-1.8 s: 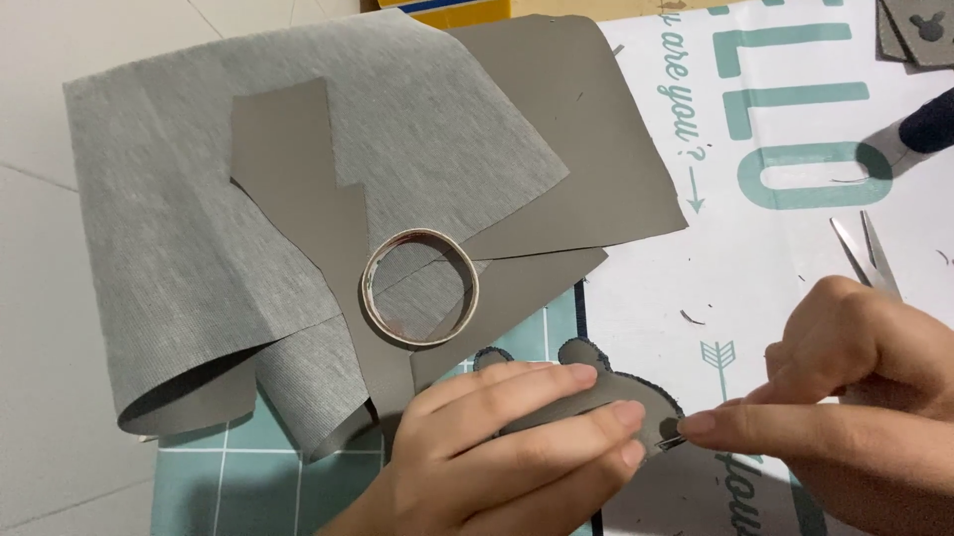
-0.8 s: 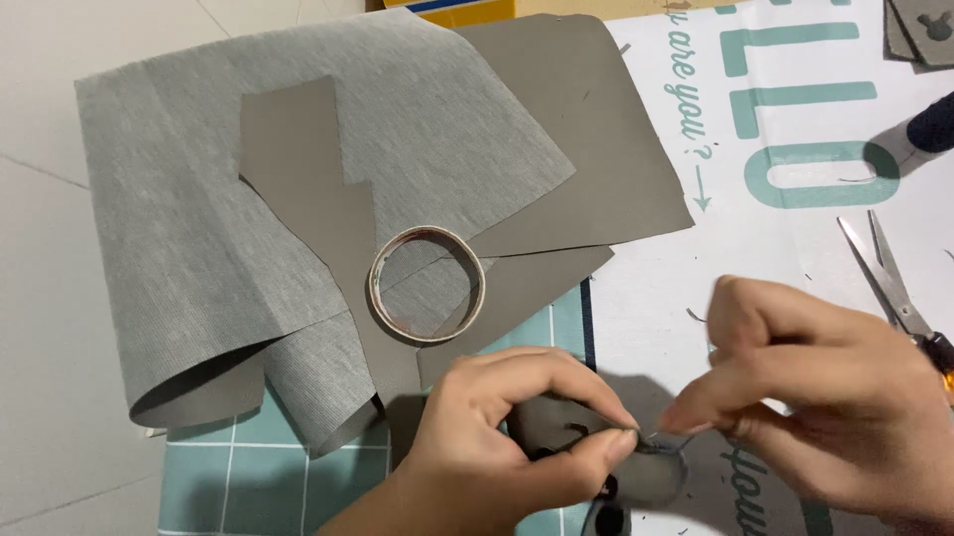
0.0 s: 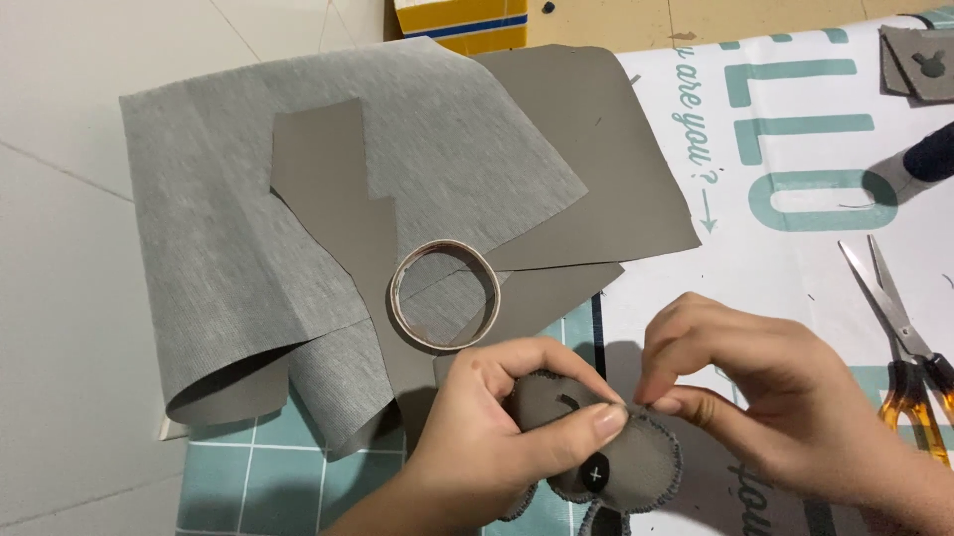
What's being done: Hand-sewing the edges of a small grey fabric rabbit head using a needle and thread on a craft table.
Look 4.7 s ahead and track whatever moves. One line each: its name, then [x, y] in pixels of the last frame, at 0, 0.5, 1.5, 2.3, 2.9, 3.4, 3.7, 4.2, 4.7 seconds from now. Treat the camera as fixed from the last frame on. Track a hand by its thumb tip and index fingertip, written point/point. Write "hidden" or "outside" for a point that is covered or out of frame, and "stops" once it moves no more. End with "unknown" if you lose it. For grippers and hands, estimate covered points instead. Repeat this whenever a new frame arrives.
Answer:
grey fabric rabbit: [596, 444] [587, 430] [586, 414] [610, 447] [621, 476] [601, 414] [616, 406] [607, 408] [606, 409]
sewing needle with dark thread: [632, 406] [624, 394] [632, 381] [761, 285] [832, 248] [643, 391] [650, 372] [642, 383] [640, 383]
left hand: [617, 412]/[607, 410] [611, 398]/[597, 397] [606, 383]/[593, 392] [637, 423]/[624, 418] [652, 458]/[635, 457] [635, 404]/[622, 401] [613, 377]/[626, 360] [627, 404]/[633, 387] [624, 400]/[630, 381]
right hand: [653, 396]/[651, 410] [649, 396]/[627, 395] [660, 378]/[659, 393] [772, 264]/[764, 254] [808, 291]/[853, 226] [651, 412]/[649, 417] [656, 381]/[660, 403] [655, 396]/[652, 410] [647, 400]/[645, 401]

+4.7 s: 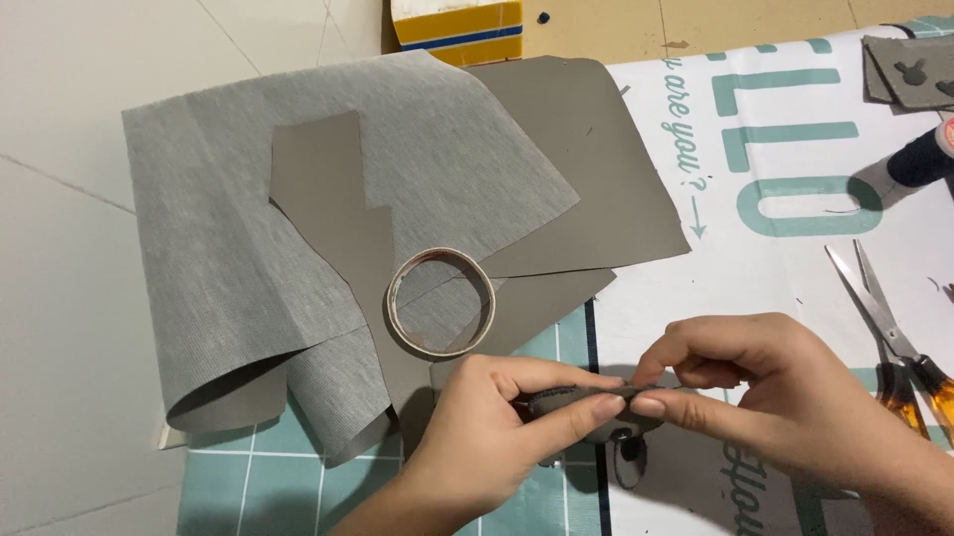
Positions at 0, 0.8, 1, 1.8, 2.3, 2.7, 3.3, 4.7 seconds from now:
grey fabric rabbit: [599, 412] [609, 390] [610, 393] [603, 384] [602, 388] [599, 454] [592, 457] [585, 439]
sewing needle with dark thread: [632, 387] [685, 375] [688, 404] [673, 425] [671, 422] [648, 428] [631, 421] [614, 401]
left hand: [616, 404]/[622, 385] [625, 414]/[632, 395] [616, 453]/[635, 419] [620, 460]/[629, 412] [608, 422]/[628, 414] [613, 431]/[624, 434] [608, 420]/[610, 420] [599, 401]/[593, 415]
right hand: [640, 403]/[638, 405] [752, 385]/[718, 376] [727, 420]/[693, 403] [733, 401]/[695, 410] [719, 393]/[687, 410] [679, 403]/[662, 420] [643, 415]/[637, 420] [633, 393]/[620, 408]

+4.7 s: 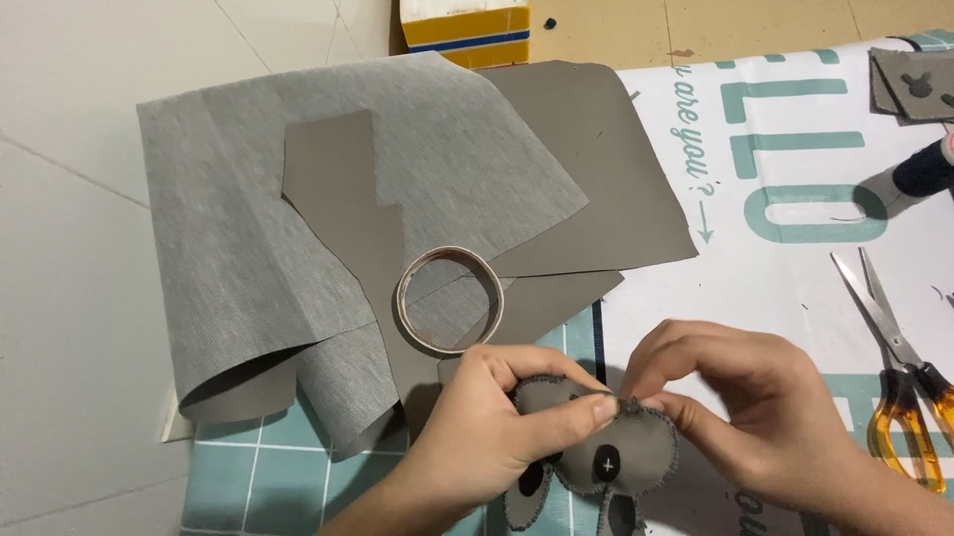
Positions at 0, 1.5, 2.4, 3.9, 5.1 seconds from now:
grey fabric rabbit: [598, 438] [607, 443] [631, 490] [602, 414] [628, 395]
sewing needle with dark thread: [628, 400] [704, 347] [806, 269] [667, 411] [712, 441]
left hand: [612, 401]/[606, 415] [621, 412]/[613, 417] [651, 467]/[652, 465] [628, 406]/[634, 399] [635, 441]/[654, 431]
right hand: [647, 394]/[633, 408] [741, 309]/[738, 325] [776, 307]/[816, 258] [698, 408]/[692, 419] [734, 454]/[714, 440]

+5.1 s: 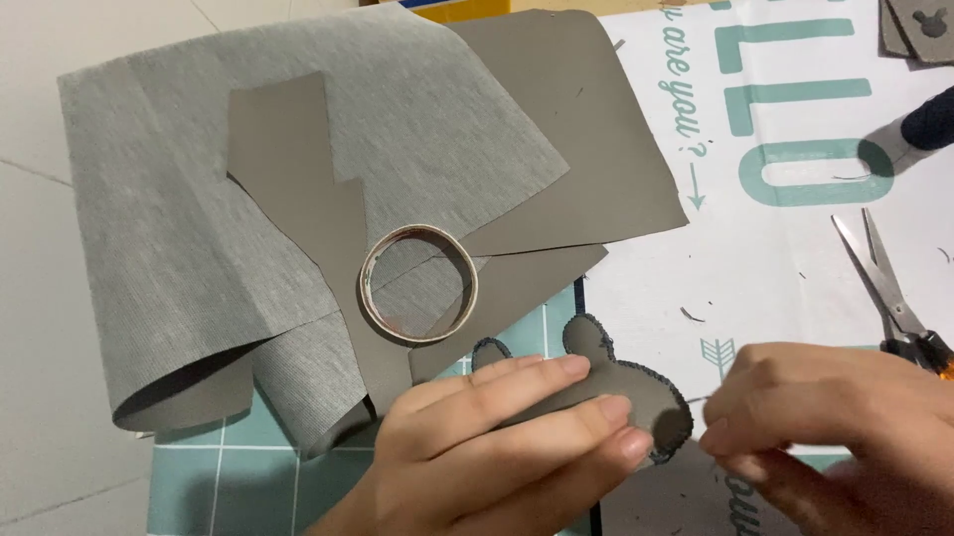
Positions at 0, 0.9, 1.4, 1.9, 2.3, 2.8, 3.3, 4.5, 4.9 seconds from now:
grey fabric rabbit: [604, 396] [601, 400] [586, 465] [593, 393] [600, 393] [601, 396] [606, 478] [578, 376] [597, 372]
sewing needle with dark thread: [701, 439] [672, 453] [647, 443] [668, 419] [664, 435] [663, 435] [656, 452] [693, 354] [674, 409]
left hand: [612, 449]/[634, 441] [614, 470]/[632, 435] [604, 455]/[623, 445] [596, 453]/[626, 412] [612, 483]/[631, 424] [614, 441]/[629, 428] [627, 464]/[635, 465] [596, 380]/[610, 385] [611, 406]/[630, 402]
right hand: [726, 454]/[704, 437] [686, 451]/[685, 432] [672, 428]/[661, 440] [694, 376]/[680, 406] [706, 382]/[681, 408] [701, 394]/[677, 412] [661, 424]/[664, 447] [808, 349]/[791, 317] [717, 353]/[692, 393]

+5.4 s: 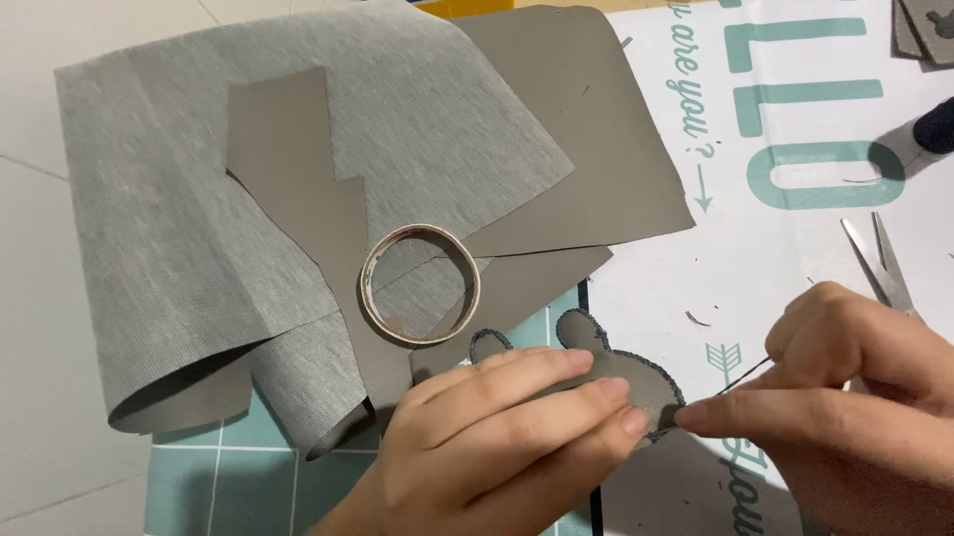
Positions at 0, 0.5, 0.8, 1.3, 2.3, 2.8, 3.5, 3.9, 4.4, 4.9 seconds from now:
grey fabric rabbit: [601, 386] [603, 475] [598, 462] [585, 444] [583, 440] [572, 432] [582, 442] [581, 445] [586, 453] [578, 429]
sewing needle with dark thread: [665, 429] [660, 458] [636, 427] [623, 400] [620, 405] [610, 390] [619, 410] [619, 406] [646, 363] [600, 406]
left hand: [622, 452]/[632, 425] [631, 468]/[637, 461] [621, 435]/[617, 432] [606, 412]/[600, 417] [607, 407]/[595, 417] [598, 395]/[591, 405] [608, 408]/[598, 414] [608, 411]/[600, 414] [613, 416]/[604, 418] [598, 389]/[591, 409]
right hand: [712, 383]/[682, 408] [685, 421]/[677, 454] [641, 413]/[648, 425] [629, 391]/[642, 404] [625, 385]/[625, 407] [625, 383]/[622, 397] [644, 389]/[626, 414] [632, 401]/[638, 423] [676, 315]/[651, 371] [610, 412]/[601, 399]

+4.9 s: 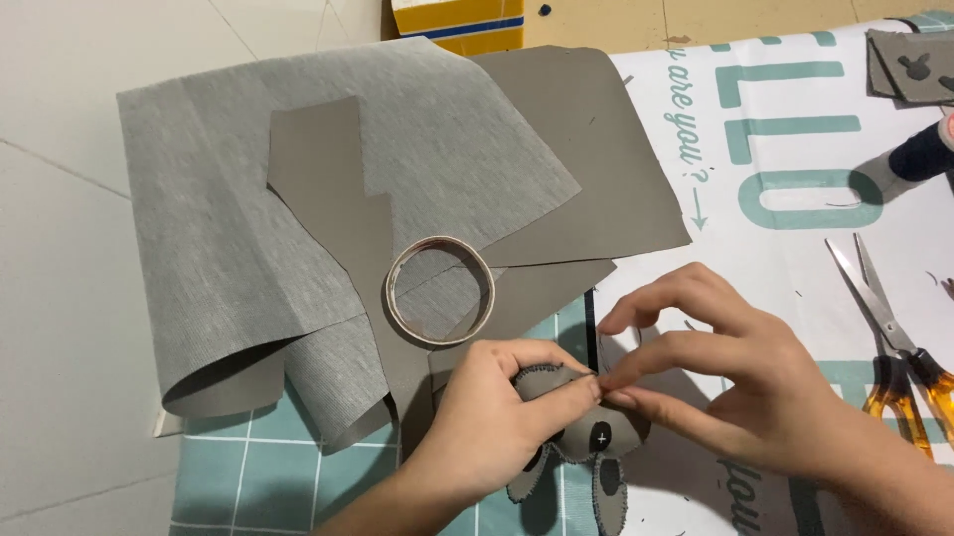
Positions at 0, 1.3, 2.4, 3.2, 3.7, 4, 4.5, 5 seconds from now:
grey fabric rabbit: [584, 415] [592, 428] [616, 465] [580, 400] [589, 391] [583, 375] [590, 355] [593, 361]
sewing needle with dark thread: [604, 390] [686, 369] [763, 260] [627, 377] [634, 363] [723, 286] [665, 374] [661, 394]
left hand: [602, 379]/[595, 398] [611, 403]/[609, 401] [641, 441]/[643, 445] [607, 386]/[614, 386] [600, 376]/[604, 378] [598, 370]/[604, 362] [602, 374]/[616, 377] [605, 389]/[626, 390]
right hand: [613, 396]/[605, 383] [709, 352]/[725, 372] [743, 288]/[768, 237] [627, 392]/[638, 406] [634, 378]/[635, 386] [729, 301]/[665, 243] [688, 358]/[682, 355] [711, 339]/[679, 375]

